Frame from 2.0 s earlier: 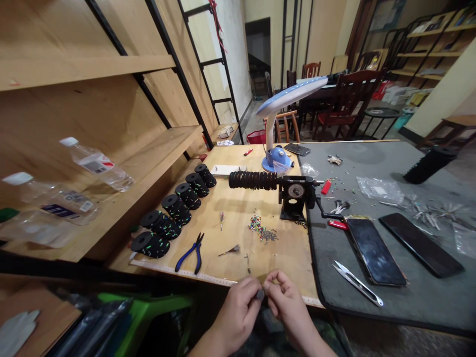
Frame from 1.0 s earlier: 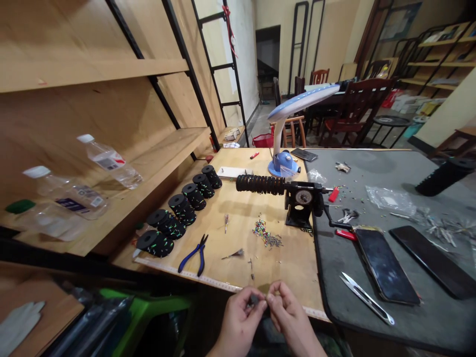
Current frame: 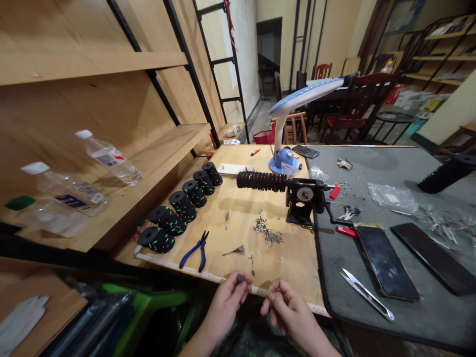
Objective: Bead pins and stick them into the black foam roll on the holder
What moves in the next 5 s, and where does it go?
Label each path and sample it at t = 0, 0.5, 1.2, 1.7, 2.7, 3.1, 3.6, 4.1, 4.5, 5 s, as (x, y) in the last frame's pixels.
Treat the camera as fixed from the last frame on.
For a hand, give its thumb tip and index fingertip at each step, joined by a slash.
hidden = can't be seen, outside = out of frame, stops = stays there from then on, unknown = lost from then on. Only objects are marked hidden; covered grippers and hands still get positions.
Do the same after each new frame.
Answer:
small bundle of grey beads on pale pins: (240, 279) (250, 286) (244, 301) (246, 293) (255, 298) stops
left hand: (249, 279)/(251, 284) (266, 292)/(262, 290) (259, 297)/(259, 300) (256, 294)/(254, 298) (266, 299)/(266, 309) (265, 296)/(263, 307) (267, 295)/(261, 304) (262, 292)/(257, 302) (264, 294)/(257, 305) (263, 295)/(257, 308)
right hand: (268, 288)/(269, 299) (269, 288)/(274, 298) (263, 301)/(259, 285) (262, 296)/(269, 308) (263, 293)/(265, 303) (264, 290)/(265, 301) (265, 290)/(266, 301) (262, 297)/(267, 311) stops

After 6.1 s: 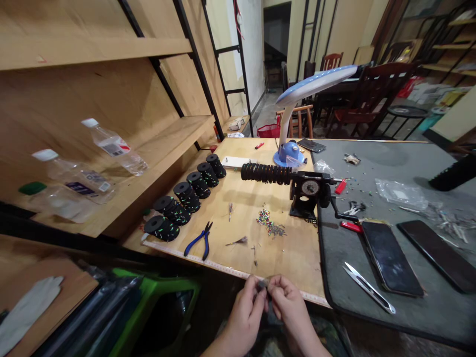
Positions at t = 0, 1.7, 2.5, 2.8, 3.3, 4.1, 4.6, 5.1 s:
small bundle of grey beads on pale pins: (260, 286) (228, 259) (253, 271) (258, 272) (252, 263) (240, 243) (235, 233) (235, 233)
dark fan-shaped bundle of beaded pins: (239, 241) (239, 241) (239, 241) (239, 241) (239, 241) (243, 240) (247, 254) (257, 277)
left hand: (267, 289)/(265, 298) (238, 258)/(237, 252) (269, 274)/(266, 281) (271, 272)/(270, 279) (268, 263)/(264, 271) (235, 240)/(244, 233) (249, 259)/(246, 259) (266, 282)/(257, 287)
right hand: (267, 280)/(269, 289) (267, 284)/(273, 296) (273, 276)/(271, 278) (271, 272)/(267, 262) (270, 271)/(275, 282) (287, 267)/(285, 274) (276, 271)/(277, 277) (264, 275)/(266, 282)

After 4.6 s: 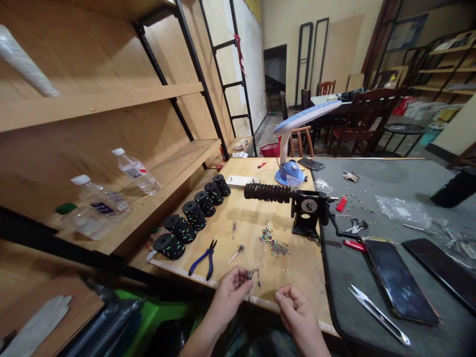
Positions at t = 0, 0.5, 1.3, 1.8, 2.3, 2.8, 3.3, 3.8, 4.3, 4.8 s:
dark fan-shaped bundle of beaded pins: (250, 274) (259, 299) (263, 299) (263, 298) (263, 299) (254, 299) (255, 305) (260, 287) (255, 281) (248, 292)
left hand: (252, 279)/(249, 279) (269, 304)/(260, 310) (272, 302)/(263, 308) (272, 302)/(261, 309) (272, 302)/(263, 308) (269, 302)/(265, 308) (269, 312)/(269, 314) (274, 294)/(270, 299) (269, 285)/(264, 290) (262, 294)/(256, 301)
right hand: (278, 291)/(280, 300) (266, 295)/(269, 305) (269, 295)/(270, 305) (267, 294)/(270, 304) (267, 294)/(270, 303) (269, 305)/(270, 297) (266, 316)/(270, 292) (265, 308)/(271, 287) (268, 296)/(271, 305) (267, 301)/(272, 313)

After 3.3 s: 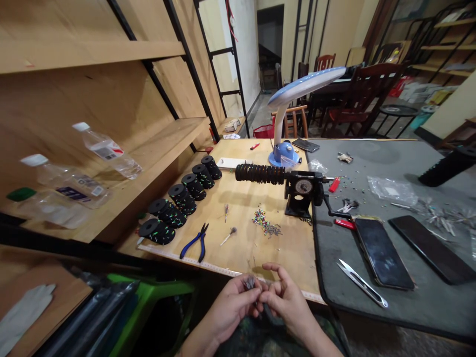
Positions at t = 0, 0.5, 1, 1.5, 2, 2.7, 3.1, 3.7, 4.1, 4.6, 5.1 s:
dark fan-shaped bundle of beaded pins: (248, 284) (253, 267) (248, 262) (240, 272) (238, 276) (239, 276) (243, 280) (249, 283) (249, 282) (245, 281) (225, 278)
left hand: (262, 289)/(262, 291) (267, 273)/(263, 277) (262, 265)/(257, 269) (255, 273)/(249, 280) (254, 276)/(249, 284) (255, 276)/(249, 283) (254, 280)/(253, 286) (257, 282)/(259, 289) (257, 285)/(256, 292) (259, 280)/(259, 286) (242, 282)/(236, 288)
right hand: (259, 292)/(263, 270) (258, 285)/(264, 266) (261, 274)/(264, 282) (260, 279)/(264, 289) (258, 283)/(262, 295) (257, 280)/(262, 292) (255, 278)/(256, 284) (256, 277)/(262, 282) (264, 268)/(267, 275) (263, 273)/(264, 279) (248, 284)/(250, 294)

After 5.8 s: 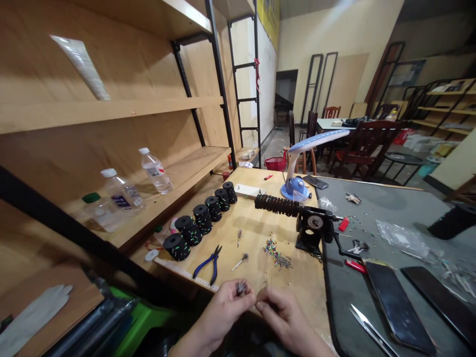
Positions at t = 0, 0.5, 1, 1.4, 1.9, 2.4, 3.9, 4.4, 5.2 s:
dark fan-shaped bundle of beaded pins: (242, 289) (232, 272) (245, 271) (252, 275) (249, 268) stops
silver thread snips: (374, 332) (374, 332) (374, 332) (374, 332) (374, 332) (374, 332) outside outside outside
left hand: (259, 295)/(250, 301) (244, 276)/(239, 279) (264, 278)/(254, 281) (269, 282)/(265, 289) (248, 274)/(253, 270) (292, 301)/(287, 311) (297, 338)/(305, 349) (300, 346)/outside outside
right hand: (257, 302)/(260, 316) (267, 280)/(268, 287) (275, 282)/(269, 276) (268, 292)/(266, 299) (283, 287)/(283, 297) (290, 293)/(287, 297) (326, 348)/outside outside outside

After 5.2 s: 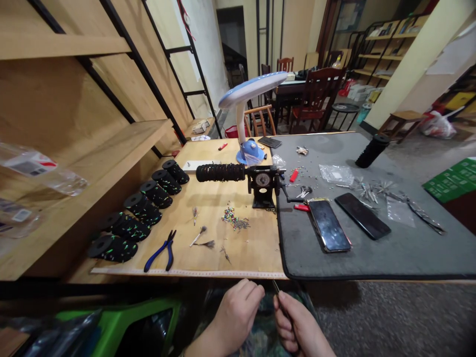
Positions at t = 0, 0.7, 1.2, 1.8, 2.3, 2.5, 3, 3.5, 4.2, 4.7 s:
silver thread snips: (282, 302) (289, 267) (293, 248) stops
left hand: (257, 295)/(263, 304) (245, 271)/(244, 279) (212, 262)/(215, 268) (177, 292)/(185, 289) (190, 292)/(194, 277) (192, 293)/(195, 275) (192, 292)/(195, 274) (194, 291)/(192, 268) (196, 293)/(199, 271) (197, 294)/(200, 271)
right hand: (279, 288)/(275, 306) (289, 250)/(290, 242) (213, 268)/(218, 274) (206, 269)/(206, 275) (204, 267)/(205, 273) (203, 268)/(204, 273) (204, 268)/(204, 273) (203, 268)/(204, 274) (227, 266)/(230, 274) (231, 267)/(232, 273)

